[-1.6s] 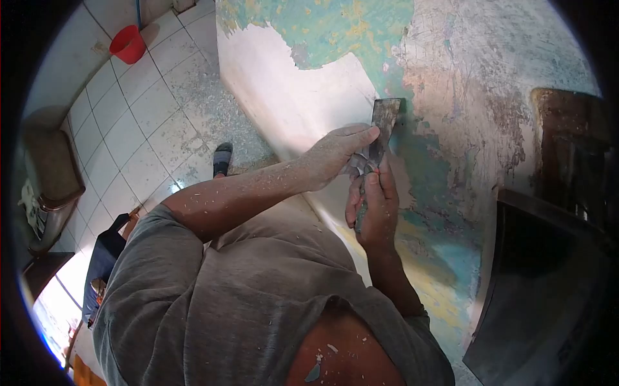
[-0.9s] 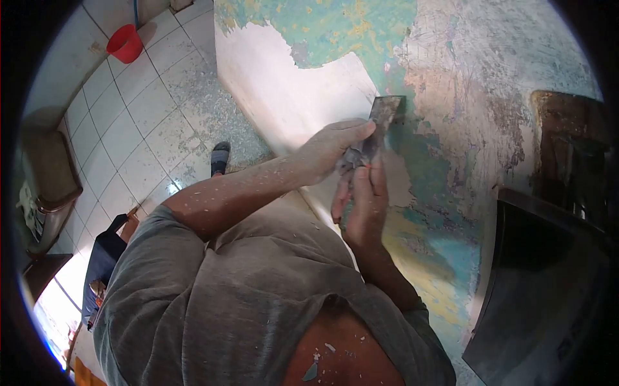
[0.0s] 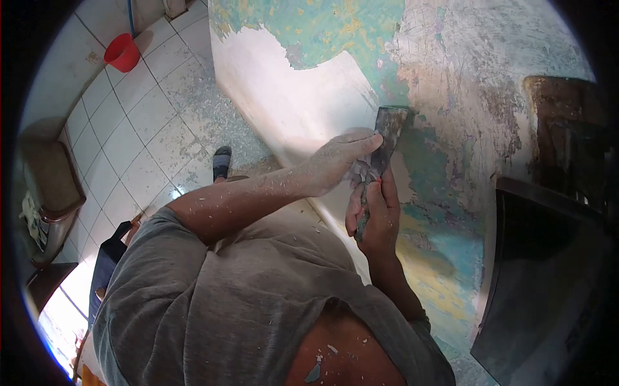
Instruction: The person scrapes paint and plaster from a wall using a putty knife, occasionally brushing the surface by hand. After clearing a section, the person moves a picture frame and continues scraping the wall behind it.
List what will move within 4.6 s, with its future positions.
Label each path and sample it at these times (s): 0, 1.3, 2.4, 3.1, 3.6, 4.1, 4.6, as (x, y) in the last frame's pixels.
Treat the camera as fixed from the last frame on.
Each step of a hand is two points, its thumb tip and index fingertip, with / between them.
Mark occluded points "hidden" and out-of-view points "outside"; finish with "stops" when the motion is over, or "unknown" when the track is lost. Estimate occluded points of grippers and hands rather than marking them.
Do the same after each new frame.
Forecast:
metal putty knife: (378, 166) (361, 130) (356, 124) (383, 166) (373, 146) (373, 144) (353, 109)
left hand: (374, 135)/(381, 149) (354, 106)/(366, 121) (349, 95)/(361, 110) (376, 121)/(399, 146) (365, 107)/(387, 128) (365, 100)/(388, 121) (346, 75)/(370, 103)
right hand: (376, 175)/(377, 144) (354, 150)/(354, 122) (342, 134)/(353, 105) (390, 179)/(378, 148) (376, 154)/(371, 129) (375, 152)/(367, 128) (354, 120)/(350, 97)

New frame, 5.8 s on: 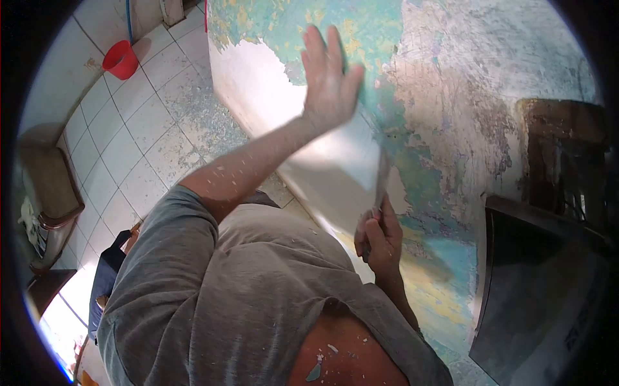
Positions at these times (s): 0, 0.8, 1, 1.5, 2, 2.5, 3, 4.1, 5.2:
metal putty knife: (379, 198) (398, 194) (392, 181) (386, 190) (372, 177) (380, 182) (362, 168) (356, 164) (375, 184)
left hand: (361, 76)/(338, 37) (364, 183)/(375, 150) (379, 178)/(380, 180) (378, 168)/(399, 188) (364, 156)/(385, 180) (368, 160)/(385, 188) (358, 145)/(376, 174) (348, 129)/(370, 154) (367, 151)/(391, 178)
right hand: (369, 221)/(376, 187) (402, 206)/(392, 178) (396, 188)/(382, 163) (388, 201)/(376, 175) (374, 187)/(367, 162) (374, 184)/(371, 158) (364, 176)/(357, 152) (353, 171)/(343, 156) (376, 189)/(370, 161)

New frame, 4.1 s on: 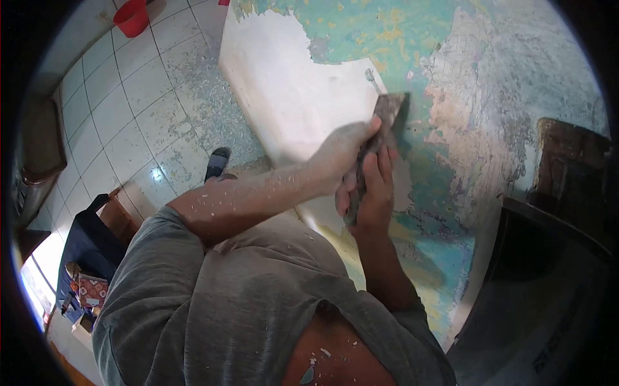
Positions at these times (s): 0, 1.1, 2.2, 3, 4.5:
metal putty knife: (373, 150) (390, 172) (387, 164) (364, 107) (397, 220)
left hand: (370, 114)/(386, 143) (387, 138)/(405, 170) (382, 125)/(401, 155) (361, 83)/(380, 117) (435, 35)/outside
right hand: (372, 154)/(362, 138) (392, 177)/(387, 149) (392, 163)/(383, 146) (371, 113)/(358, 95) (380, 238)/(391, 211)

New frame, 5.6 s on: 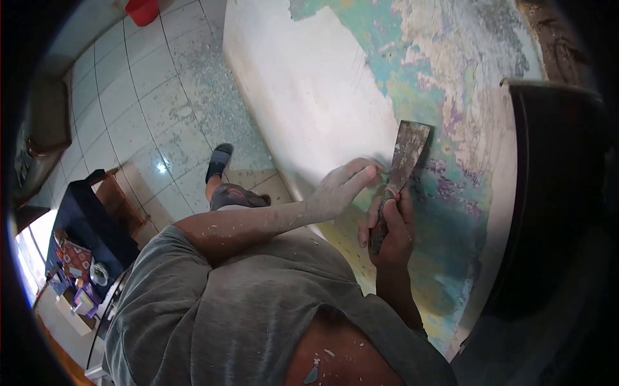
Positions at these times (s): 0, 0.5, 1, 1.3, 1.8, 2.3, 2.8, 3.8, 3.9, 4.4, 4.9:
metal putty knife: (394, 186) (399, 232) (392, 227) (389, 209) (391, 226) (380, 202) (373, 181) (395, 223) (390, 210) (397, 226) (392, 201)
left hand: (376, 182)/(378, 161) (398, 202)/(413, 220) (390, 197)/(402, 210) (386, 178)/(400, 190) (391, 188)/(403, 201) (378, 172)/(388, 187) (371, 144)/(387, 161) (395, 177)/(405, 190) (396, 177)/(407, 189) (402, 182)/(412, 197) (394, 162)/(406, 173)
right hand: (386, 202)/(389, 171) (394, 247)/(394, 223) (383, 244)/(386, 217) (385, 225)/(378, 203) (386, 232)/(380, 210) (376, 217)/(375, 199) (372, 193)/(363, 171) (393, 233)/(389, 204) (392, 223)/(389, 201) (397, 232)/(393, 207) (394, 210)/(386, 189)

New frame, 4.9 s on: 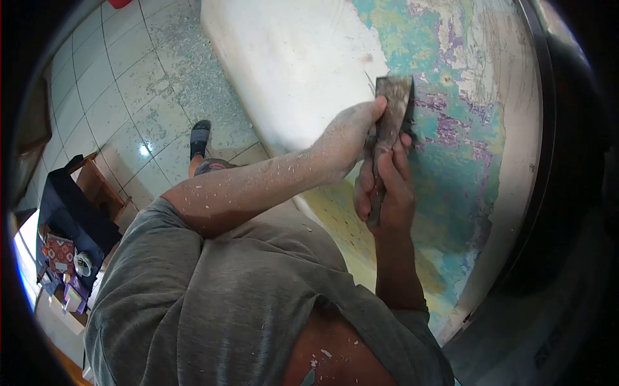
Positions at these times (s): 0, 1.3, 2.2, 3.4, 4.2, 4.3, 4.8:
metal putty knife: (383, 147) (370, 142) (366, 133) (375, 136) (378, 128) (379, 143) (376, 120)
left hand: (384, 100)/(398, 117) (371, 98)/(387, 118) (364, 91)/(382, 113) (370, 96)/(387, 132) (377, 92)/(394, 123) (373, 90)/(392, 122) (372, 72)/(397, 104)
right hand: (386, 155)/(375, 133) (372, 148)/(364, 129) (366, 141)/(357, 126) (376, 140)/(361, 132) (373, 132)/(357, 119) (375, 146)/(362, 128) (378, 126)/(359, 114)

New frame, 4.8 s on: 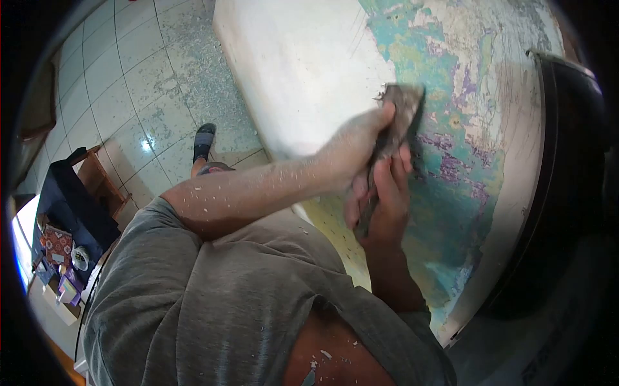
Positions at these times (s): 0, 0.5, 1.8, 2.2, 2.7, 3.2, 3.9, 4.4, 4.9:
metal putty knife: (385, 154) (393, 150) (371, 166) (366, 160) (348, 92) (368, 151) (376, 165) (372, 165) (375, 154)
left hand: (385, 105)/(405, 139) (390, 98)/(413, 135) (375, 122)/(387, 153) (370, 108)/(385, 137) (350, 52)/(371, 89) (371, 107)/(384, 143) (374, 102)/(390, 140) (381, 117)/(393, 149) (383, 110)/(394, 145)
right hand: (386, 163)/(370, 149) (400, 157)/(384, 142) (367, 175)/(359, 161) (366, 164)/(354, 148) (352, 94)/(340, 88) (367, 156)/(358, 140) (373, 159)/(365, 139) (374, 164)/(367, 146) (373, 160)/(365, 150)

